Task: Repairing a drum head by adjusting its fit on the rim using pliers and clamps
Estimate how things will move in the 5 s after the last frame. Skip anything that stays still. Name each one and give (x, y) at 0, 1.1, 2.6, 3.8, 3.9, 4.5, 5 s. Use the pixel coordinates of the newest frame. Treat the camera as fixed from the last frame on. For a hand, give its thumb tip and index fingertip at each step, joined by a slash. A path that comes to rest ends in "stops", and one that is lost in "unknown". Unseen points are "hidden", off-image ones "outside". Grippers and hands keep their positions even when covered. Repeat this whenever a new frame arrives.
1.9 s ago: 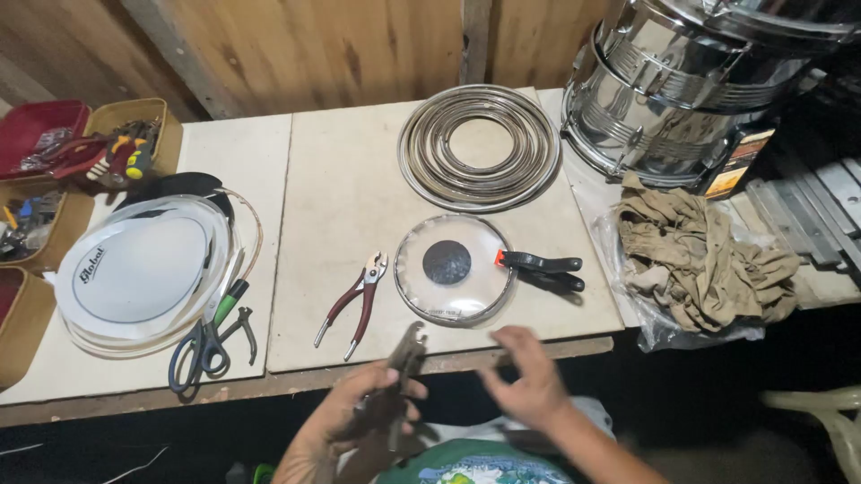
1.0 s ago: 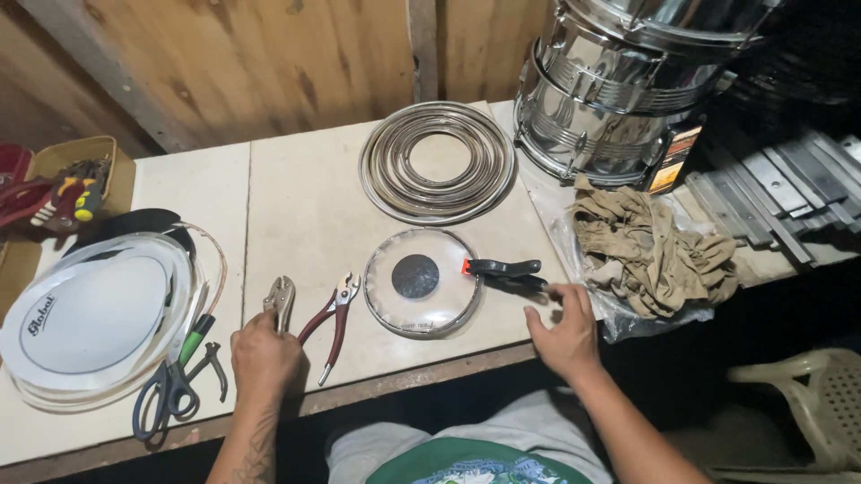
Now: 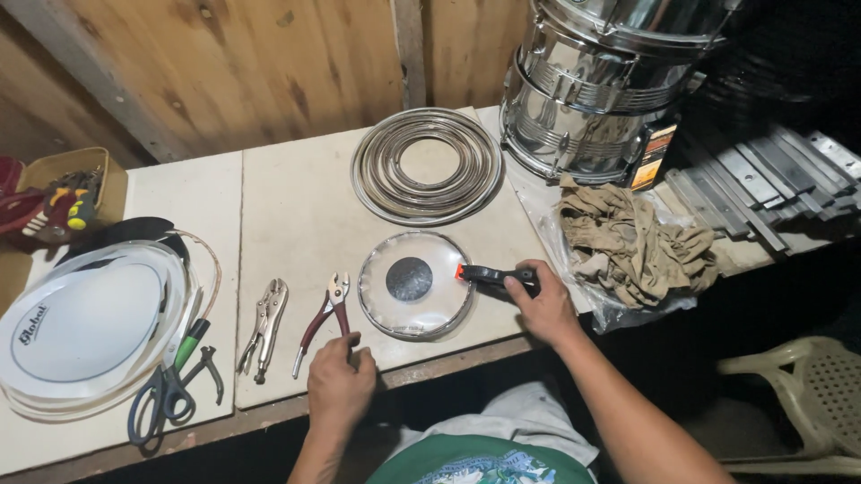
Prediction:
clear drum head with black dot and metal rim: (413, 284) (408, 292) (413, 301) (402, 289) (398, 285) (414, 288) (417, 290)
black spring clamp with orange tips: (496, 278) (486, 303) (477, 379) (503, 298) (493, 279) (498, 270) (501, 273)
left hand: (364, 350)/(358, 337) (376, 331)/(361, 330) (364, 345)/(357, 321) (369, 338)/(358, 318) (366, 335)/(354, 321) (394, 327)/(387, 319) (400, 336)/(392, 330)
right hand: (510, 280)/(519, 269) (494, 325)/(497, 317) (486, 430)/(486, 410) (552, 289)/(528, 279) (573, 272)/(571, 257) (437, 335)/(441, 321) (431, 326)/(437, 321)

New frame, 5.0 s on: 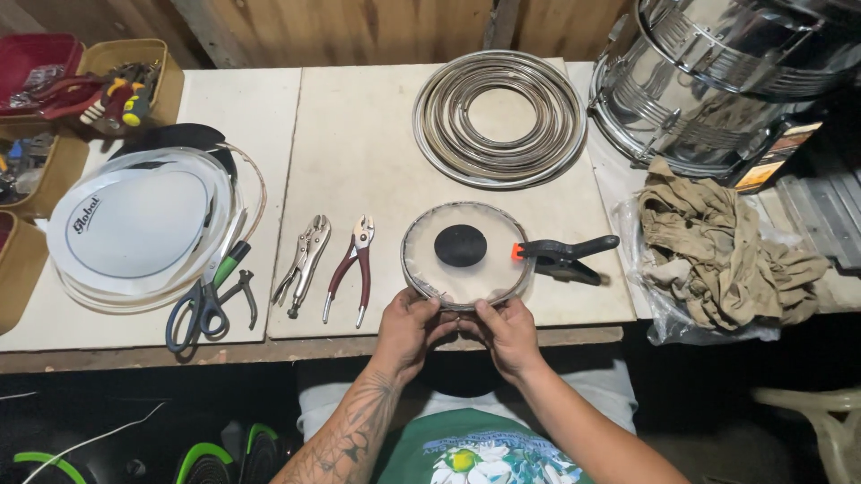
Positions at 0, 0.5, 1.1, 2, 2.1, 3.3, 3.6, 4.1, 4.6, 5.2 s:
left hand: (440, 299)/(431, 289) (464, 311)/(444, 293) (466, 299)/(452, 297) (467, 302)/(455, 303) (469, 302)/(456, 303) (460, 304)/(453, 301) (458, 303)/(451, 300) (457, 302)/(450, 302) (457, 305)/(449, 303) (309, 289)/(295, 270)
right hand: (475, 297)/(482, 291) (477, 296)/(484, 289) (476, 306)/(484, 299) (466, 306)/(470, 312) stops

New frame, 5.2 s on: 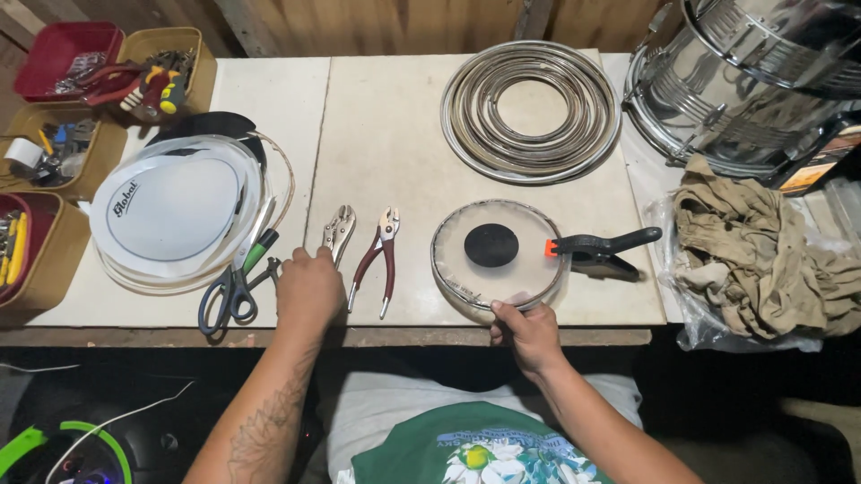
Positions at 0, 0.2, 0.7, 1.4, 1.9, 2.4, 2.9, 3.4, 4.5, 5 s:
silver locking pliers: (335, 239) (339, 238) (333, 237) (393, 346) (465, 352) (474, 349) stops
left hand: (334, 280)/(320, 262) (332, 264)/(326, 267) (330, 264)/(310, 255) (402, 373)/(419, 348) (464, 413)/(476, 372) (466, 406)/(485, 343) (469, 407)/(488, 341) (469, 400)/(491, 352) (463, 404)/(478, 379) (468, 404)/(477, 381)

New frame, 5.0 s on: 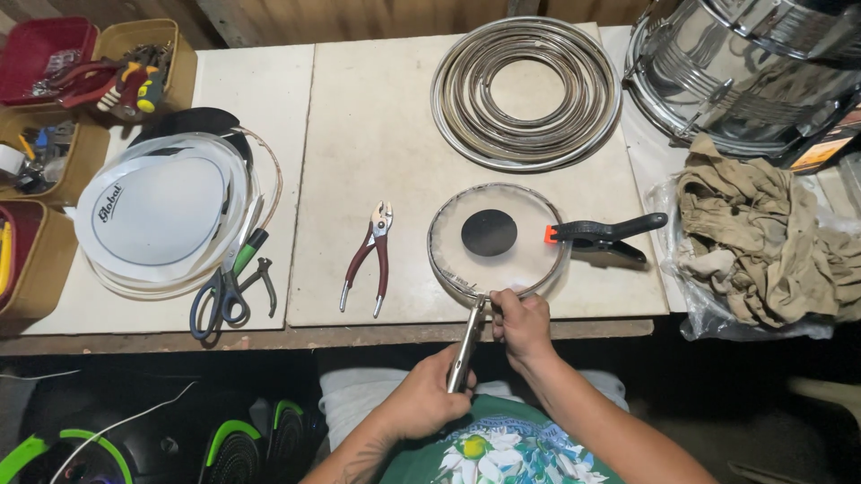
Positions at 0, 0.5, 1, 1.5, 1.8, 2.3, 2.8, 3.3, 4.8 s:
clear drum head with black dot and metal rim: (494, 242) (495, 242) (494, 242) (494, 241) (493, 242) (492, 242) (491, 242) (490, 247) (496, 269)
black spring clamp with orange tips: (603, 235) (603, 234) (603, 235) (603, 236) (602, 233) (602, 232) (600, 235) (595, 249) (607, 270)
left hand: (464, 402)/(473, 378) (464, 402)/(477, 373) (466, 405)/(481, 364) (470, 395)/(482, 371) (462, 400)/(477, 370) (462, 399)/(467, 388) (465, 391)/(464, 378) (476, 362)/(467, 384) (390, 288)/(389, 278)
right hand: (494, 291)/(499, 306) (494, 292)/(499, 304) (494, 293)/(498, 309) (496, 292)/(498, 308) (492, 294)/(495, 311) (490, 297)/(497, 313) (490, 296)/(492, 315) (462, 422)/(470, 393) (426, 441)/(435, 441)

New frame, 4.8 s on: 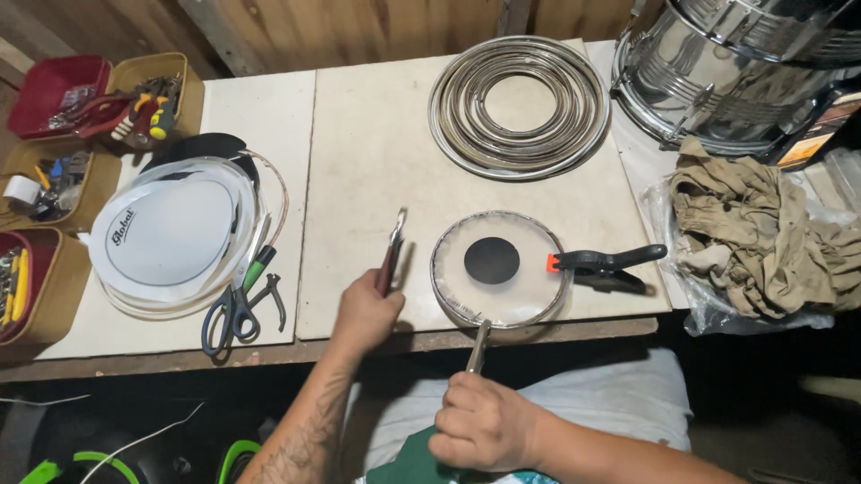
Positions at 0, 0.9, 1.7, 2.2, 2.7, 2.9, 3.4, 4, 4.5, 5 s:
silver locking pliers: (476, 356) (483, 349) (530, 389) (523, 390) (515, 391) (500, 376) (489, 370) (475, 361) (473, 358) (466, 360)
red-handled pliers: (391, 255) (433, 235) (434, 363) (442, 347) (434, 356) (433, 357) (432, 359) (439, 360) stops
clear drum head with black dot and metal rim: (496, 269) (500, 263) (514, 236) (507, 245) (498, 257) (488, 272) (489, 277) stops
black spring clamp with orange tips: (603, 263) (606, 256) (662, 213) (647, 226) (630, 241) (596, 268) (590, 271) (581, 276) stops
left hand: (395, 296)/(394, 287) (440, 271)/(425, 261) (425, 400)/(449, 369) (437, 378)/(465, 343) (426, 387)/(442, 376) (428, 386)/(435, 386) (433, 385)/(439, 381) (432, 393)/(446, 383) (444, 388)/(451, 382) (439, 395)/(447, 393)
right hand: (437, 438)/(446, 440) (446, 429)/(451, 434) (550, 478)/outside unknown

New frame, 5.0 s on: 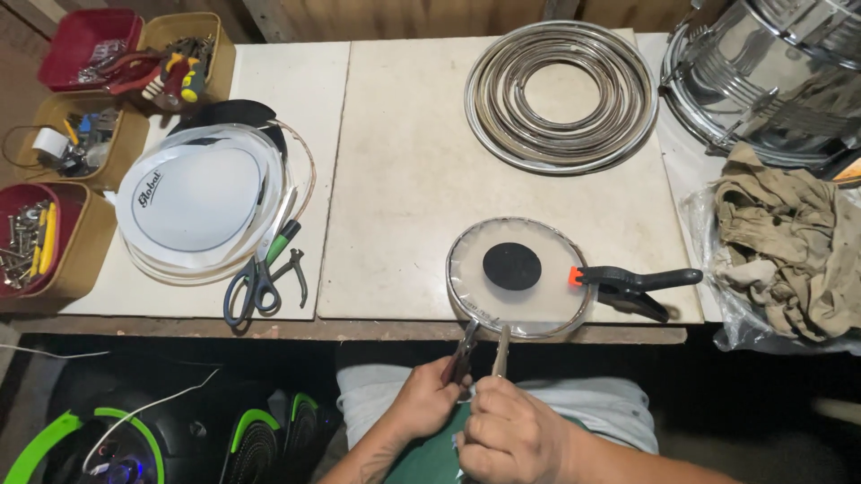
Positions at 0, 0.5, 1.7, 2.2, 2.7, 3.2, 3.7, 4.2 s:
red-handled pliers: (461, 354) (471, 352) (473, 354) (441, 339) (430, 335) (433, 336) (433, 338) (440, 340)
left hand: (456, 384)/(464, 384) (467, 377)/(468, 379) (463, 385)/(470, 386) (439, 372)/(430, 374) (414, 362)/(403, 362) (407, 365)/(409, 369) (407, 375)/(403, 372) (412, 371)/(409, 379)

